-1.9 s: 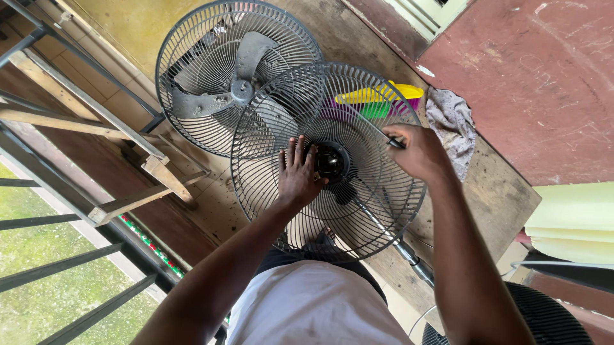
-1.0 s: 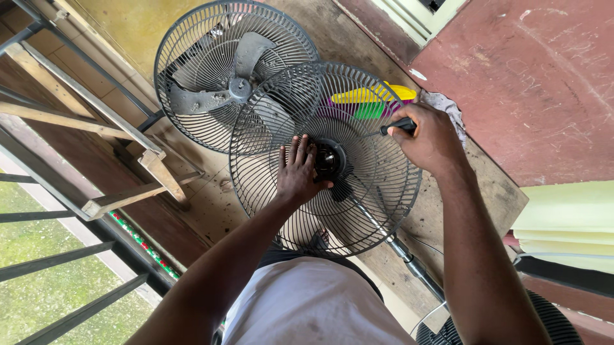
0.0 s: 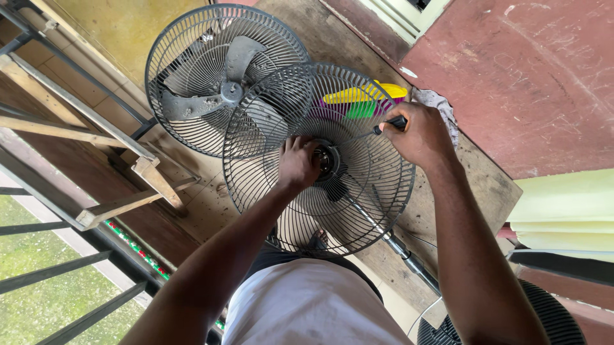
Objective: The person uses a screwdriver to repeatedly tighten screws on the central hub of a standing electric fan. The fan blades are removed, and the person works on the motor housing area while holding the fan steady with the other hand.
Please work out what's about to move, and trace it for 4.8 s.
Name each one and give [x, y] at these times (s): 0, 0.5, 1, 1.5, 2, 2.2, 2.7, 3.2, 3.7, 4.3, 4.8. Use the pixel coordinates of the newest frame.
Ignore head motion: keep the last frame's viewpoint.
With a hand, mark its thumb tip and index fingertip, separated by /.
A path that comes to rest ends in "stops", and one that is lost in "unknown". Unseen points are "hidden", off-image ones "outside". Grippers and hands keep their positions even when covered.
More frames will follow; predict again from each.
left hand: [316, 159]/[317, 143] [329, 147]/[329, 146] [326, 145]/[326, 149] [329, 149]/[327, 147] stops
right hand: [382, 128]/[390, 119] [382, 129]/[391, 123] [381, 130]/[389, 124] [381, 132]/[389, 128] [380, 131]/[388, 126] [380, 131]/[389, 125] [378, 132]/[387, 125] [382, 136]/[391, 128] [385, 141]/[392, 133] [379, 138]/[387, 132] [379, 139]/[387, 130]

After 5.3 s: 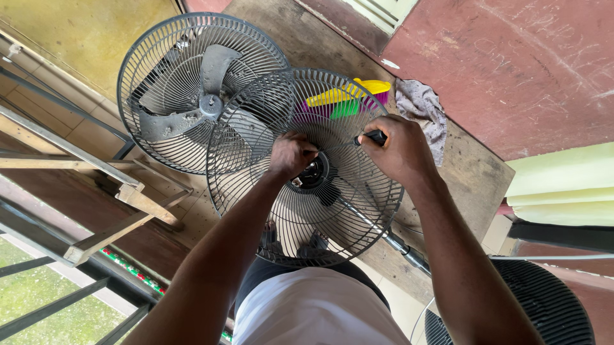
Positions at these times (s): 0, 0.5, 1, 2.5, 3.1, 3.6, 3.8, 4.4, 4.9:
black-handled screwdriver: [356, 141] [355, 136] [346, 137] [341, 133] [336, 127] [341, 136] [343, 140] [338, 134] [337, 133]
right hand: [360, 142]/[368, 132] [356, 133]/[363, 126] [347, 143]/[347, 138] [341, 134]/[346, 116] [345, 133]/[348, 121] [348, 139]/[345, 139] [363, 149]/[345, 144] [334, 142]/[341, 133] [333, 132]/[342, 123]

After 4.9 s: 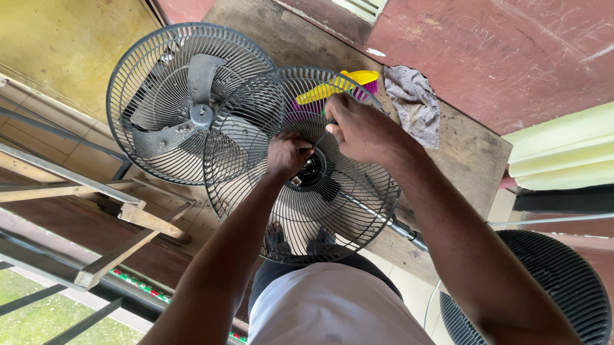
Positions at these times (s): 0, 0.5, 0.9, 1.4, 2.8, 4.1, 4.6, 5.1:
right hand: [324, 127]/[333, 117] [339, 134]/[331, 128] [341, 137]/[330, 129] [341, 135]/[337, 125] [346, 137]/[334, 130] [325, 127]/[327, 114] [335, 114]/[358, 99] [334, 115]/[353, 101]

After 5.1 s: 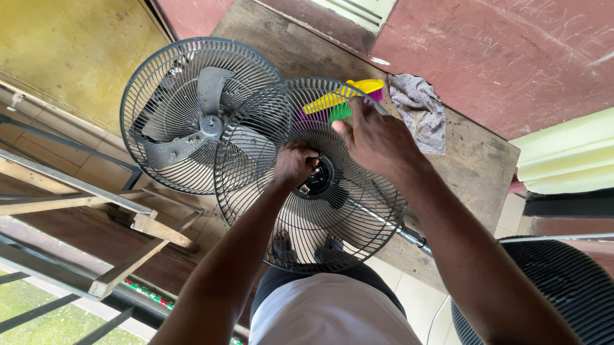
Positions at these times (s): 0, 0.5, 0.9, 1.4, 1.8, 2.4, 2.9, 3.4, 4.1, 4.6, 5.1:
black-handled screwdriver: [341, 132] [346, 131] [347, 133] [360, 143] [359, 141] [359, 134] [354, 127] [363, 134] [356, 136] [349, 133] [350, 137]
left hand: [318, 161]/[316, 156] [304, 170]/[302, 167] [305, 181]/[293, 169] [317, 206]/[294, 171] [315, 207]/[300, 172] [310, 213]/[304, 173] [310, 213]/[304, 173] [311, 213]/[304, 174] [312, 207]/[304, 178] stops
right hand: [341, 124]/[359, 110] [347, 128]/[352, 108] [352, 133]/[368, 121] [362, 132]/[352, 108] [352, 128]/[355, 114] [359, 123]/[359, 100] [353, 114]/[374, 115] [357, 120]/[366, 101] [352, 122]/[351, 103] [354, 130]/[371, 126] [339, 127]/[354, 105]

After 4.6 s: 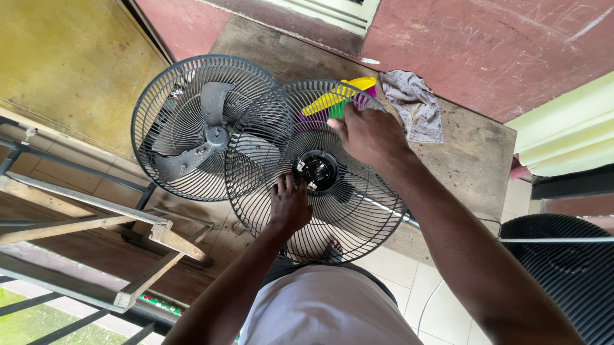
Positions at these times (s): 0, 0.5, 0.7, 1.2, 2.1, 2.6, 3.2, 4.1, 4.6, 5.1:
black-handled screwdriver: [339, 132] [337, 134] [336, 135] [341, 135] [340, 133] [340, 132] [384, 131] [431, 206] [426, 207] [415, 199]
left hand: [312, 208]/[302, 180] [311, 209]/[302, 182] [311, 209]/[301, 182] [313, 209]/[303, 181] [313, 208]/[305, 181] [311, 209]/[305, 182] [310, 199]/[302, 178] [448, 215]/[445, 213] [420, 213]/[412, 216] [365, 200]/[357, 197]
right hand: [342, 128]/[360, 124] [326, 125]/[338, 104] [345, 141]/[351, 122] [339, 133]/[343, 123] [349, 139]/[345, 123] [340, 128]/[351, 111] [395, 127]/[398, 129] [441, 233]/[440, 225] [442, 231]/[441, 222] [419, 166]/[407, 169]

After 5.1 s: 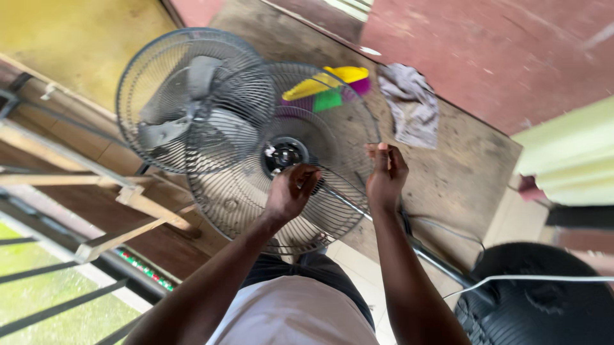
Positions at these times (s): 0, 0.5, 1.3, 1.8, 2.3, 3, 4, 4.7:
left hand: [320, 173]/[316, 171] [183, 153]/[199, 169] [183, 134]/[179, 131] [195, 125]/[201, 125] [260, 136]/[260, 127] [346, 190]/[344, 189] [344, 195]/[342, 194] [313, 190]/[313, 192]
right hand: [382, 146]/[372, 149] [234, 138]/[231, 150] [229, 134]/[227, 141] [340, 164]/[331, 166] [417, 195]/[406, 194] [387, 188]/[386, 181] [386, 194]/[382, 191] [401, 173]/[401, 172]

